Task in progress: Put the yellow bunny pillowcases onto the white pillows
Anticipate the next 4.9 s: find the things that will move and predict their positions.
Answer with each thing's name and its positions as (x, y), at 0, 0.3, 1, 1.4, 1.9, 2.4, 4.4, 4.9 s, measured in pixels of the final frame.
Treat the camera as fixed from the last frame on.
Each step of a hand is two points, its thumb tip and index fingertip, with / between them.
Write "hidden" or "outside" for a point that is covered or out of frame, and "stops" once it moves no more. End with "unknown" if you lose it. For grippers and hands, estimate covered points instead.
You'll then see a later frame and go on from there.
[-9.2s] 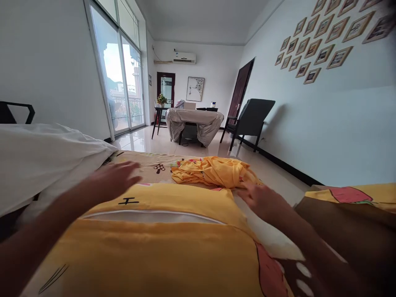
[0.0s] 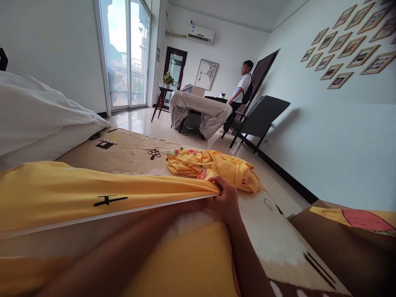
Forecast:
white pillow: hidden hidden (78, 232) (76, 248) (70, 239) (69, 243) stops
right hand: (210, 193)/(205, 185) (213, 195)/(204, 183) (217, 191)/(213, 180) (218, 192)/(210, 180) (213, 195)/(204, 187) (220, 200)/(209, 185) (218, 199)/(207, 181) (218, 202)/(207, 187)

